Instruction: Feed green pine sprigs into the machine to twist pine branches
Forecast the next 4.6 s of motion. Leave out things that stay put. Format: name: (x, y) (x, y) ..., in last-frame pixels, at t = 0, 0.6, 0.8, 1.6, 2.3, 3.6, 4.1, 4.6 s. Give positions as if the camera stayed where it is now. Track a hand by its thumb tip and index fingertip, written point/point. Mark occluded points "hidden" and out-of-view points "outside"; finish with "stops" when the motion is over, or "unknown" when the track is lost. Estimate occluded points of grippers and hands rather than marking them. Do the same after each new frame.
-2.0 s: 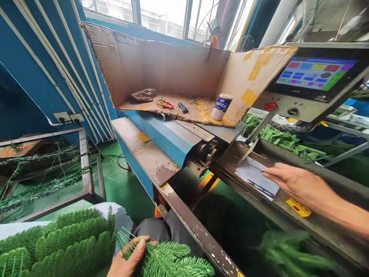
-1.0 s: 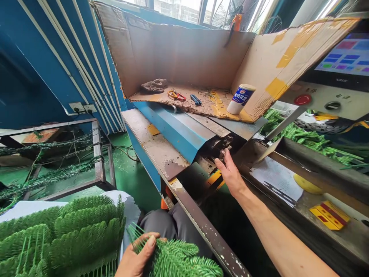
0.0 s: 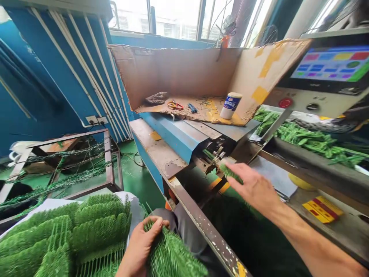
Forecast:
bunch of green pine sprigs: (172, 254) (175, 266) (172, 273) (183, 260) (190, 262) (205, 227) (271, 217) (265, 230)
green pine branch: (236, 178) (243, 172) (242, 177) (242, 177) (242, 177) (242, 177) (337, 216) hidden
thin metal rod: hidden hidden hidden hidden hidden hidden (333, 168) (251, 157)
left hand: (165, 217)/(165, 222) (167, 226)/(166, 227) (166, 233)/(166, 231) (172, 221)/(173, 220) (182, 223)/(182, 223) (194, 204)/(190, 204) (265, 174)/(260, 175) (249, 193)/(250, 197)
right hand: (228, 179)/(222, 167) (216, 185)/(218, 160) (192, 253)/(186, 217) (182, 235)/(179, 219) (187, 228)/(184, 217) (304, 165)/(302, 166) (325, 169)/(325, 173) (256, 164)/(253, 164)

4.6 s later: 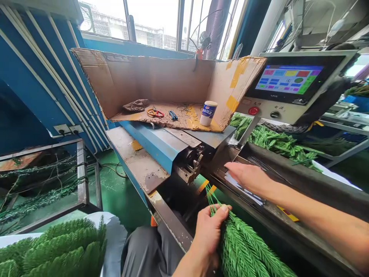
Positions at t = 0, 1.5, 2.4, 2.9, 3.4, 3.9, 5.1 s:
bunch of green pine sprigs: (245, 248) outside outside outside outside (177, 245) (213, 207)
green pine branch: hidden (216, 188) (213, 188) (213, 188) (213, 188) (213, 188) (253, 194)
thin metal rod: (229, 165) hidden hidden hidden (206, 167) (206, 167) hidden
left hand: (228, 207)/(230, 210) (169, 236)/(173, 235) (163, 255)/(166, 252) (157, 244)/(160, 248) (179, 240)/(181, 235) (170, 217)/(169, 216) (216, 166)/(216, 171)
right hand: (234, 172)/(231, 172) (214, 190)/(207, 176) (189, 245)/(184, 214) (176, 258)/(171, 235) (181, 258)/(186, 221) (273, 166)/(270, 164) (271, 165)/(268, 165)

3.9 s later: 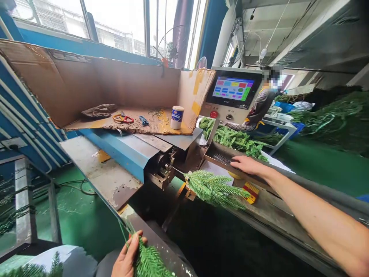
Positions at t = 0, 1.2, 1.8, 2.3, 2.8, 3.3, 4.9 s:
bunch of green pine sprigs: (150, 263) (189, 210) (199, 213) (217, 250) (185, 258) (180, 254) hidden
green pine branch: (216, 189) (218, 191) (228, 199) hidden hidden hidden hidden
thin metal rod: hidden hidden (199, 162) (176, 171) (167, 168) hidden hidden
left hand: (141, 233)/(141, 232) (185, 169)/(186, 174) (196, 175)/(196, 180) (194, 220)/(203, 225) (152, 224)/(162, 221) (141, 228)/(148, 225) outside
right hand: (232, 162)/(230, 161) (229, 161)/(228, 161) (207, 166)/(204, 166) (184, 177)/(182, 177) (170, 171)/(168, 165) (159, 187)/(172, 168) unknown

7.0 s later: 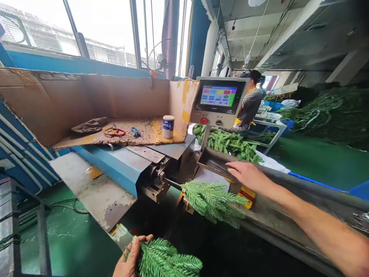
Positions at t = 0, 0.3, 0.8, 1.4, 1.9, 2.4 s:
bunch of green pine sprigs: (167, 260) (178, 240) (178, 217) (222, 262) outside outside
thin metal rod: hidden hidden hidden (178, 177) (161, 181) hidden
left hand: (139, 234)/(144, 237) (161, 207)/(161, 208) (180, 178)/(180, 184) (221, 239)/(224, 255) (151, 252)/(163, 249) (128, 256)/(141, 251)
right hand: (231, 172)/(226, 169) (245, 177)/(244, 179) (256, 165)/(258, 166) (186, 185)/(186, 187) (158, 188)/(162, 175) (146, 226)/(153, 200)

